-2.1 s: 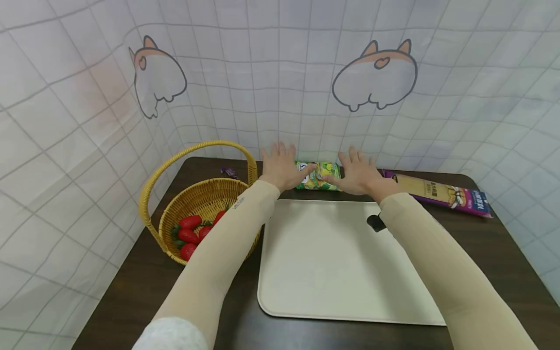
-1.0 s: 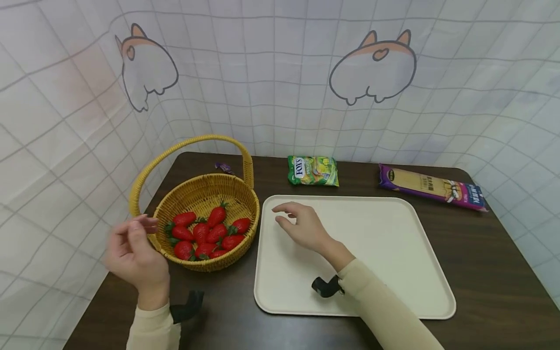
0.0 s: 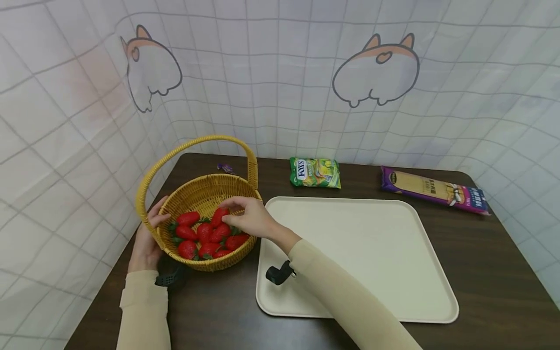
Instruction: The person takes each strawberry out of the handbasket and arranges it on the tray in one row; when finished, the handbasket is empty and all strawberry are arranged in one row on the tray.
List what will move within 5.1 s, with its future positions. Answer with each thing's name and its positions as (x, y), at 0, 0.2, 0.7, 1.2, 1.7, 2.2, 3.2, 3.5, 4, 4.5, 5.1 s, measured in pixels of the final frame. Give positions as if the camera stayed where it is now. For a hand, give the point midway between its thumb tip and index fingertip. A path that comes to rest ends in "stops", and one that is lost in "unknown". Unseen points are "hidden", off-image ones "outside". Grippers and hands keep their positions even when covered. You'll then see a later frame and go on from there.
red strawberry: (219, 217) (219, 217) (219, 221) (218, 221) (219, 223) (217, 221) (267, 215) (287, 212) (291, 220) (282, 228) (276, 231)
right hand: (223, 211) (221, 207) (219, 206) (219, 217) (218, 222) (218, 220) (268, 210) (286, 208) (291, 214) (281, 224) (276, 226)

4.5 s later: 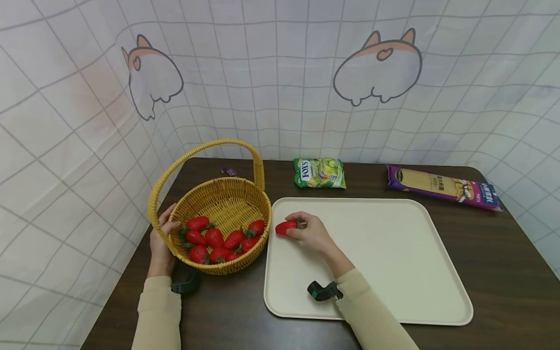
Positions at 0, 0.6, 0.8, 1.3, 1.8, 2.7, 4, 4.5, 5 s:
right hand: (286, 224) (282, 226) (282, 226) (284, 224) (283, 224) (280, 217) (226, 221) (227, 224) (229, 233)

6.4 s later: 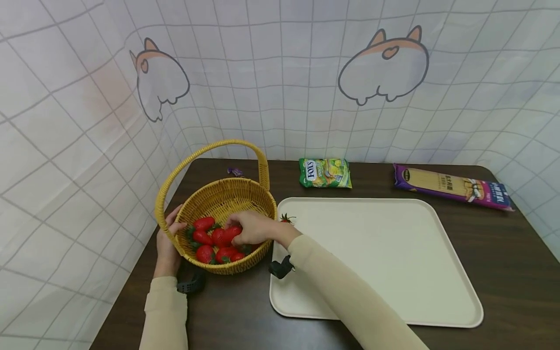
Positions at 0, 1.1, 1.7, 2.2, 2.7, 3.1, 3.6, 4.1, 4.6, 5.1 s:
red strawberry: (231, 234) (271, 216) (312, 210) (308, 224) (303, 229) stops
right hand: (231, 234) (272, 212) (312, 201) (308, 214) (301, 219) (299, 222) (300, 221) (305, 212) (289, 208) (252, 222)

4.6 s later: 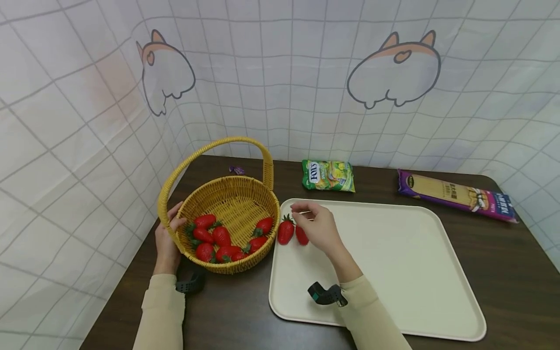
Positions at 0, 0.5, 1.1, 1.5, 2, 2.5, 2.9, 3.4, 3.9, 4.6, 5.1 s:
red strawberry: (238, 257) (238, 257) (238, 257) (238, 257) (236, 256) (235, 255) (237, 252) (238, 235) (278, 228) (328, 215) (335, 226)
right hand: (292, 210) (255, 222) (225, 237) (226, 248) (232, 256) (234, 256) (226, 243) (234, 228) (274, 219) (321, 208) (329, 217)

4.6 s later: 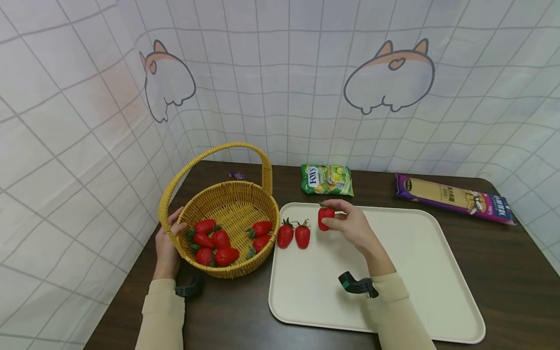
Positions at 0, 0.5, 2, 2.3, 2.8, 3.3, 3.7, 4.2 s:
red strawberry: (326, 218) (334, 229) (318, 235) stops
right hand: (320, 212) (328, 221) (315, 228) (315, 228) (319, 224) (308, 212) (264, 215) (228, 230)

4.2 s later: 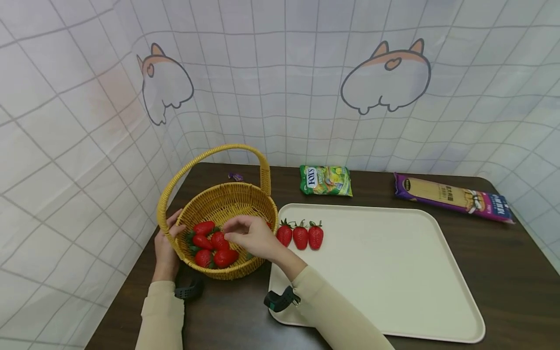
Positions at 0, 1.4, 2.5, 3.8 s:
red strawberry: (225, 258) (224, 260) (223, 251) (287, 236)
right hand: (227, 231) (221, 255) (216, 246) (284, 226)

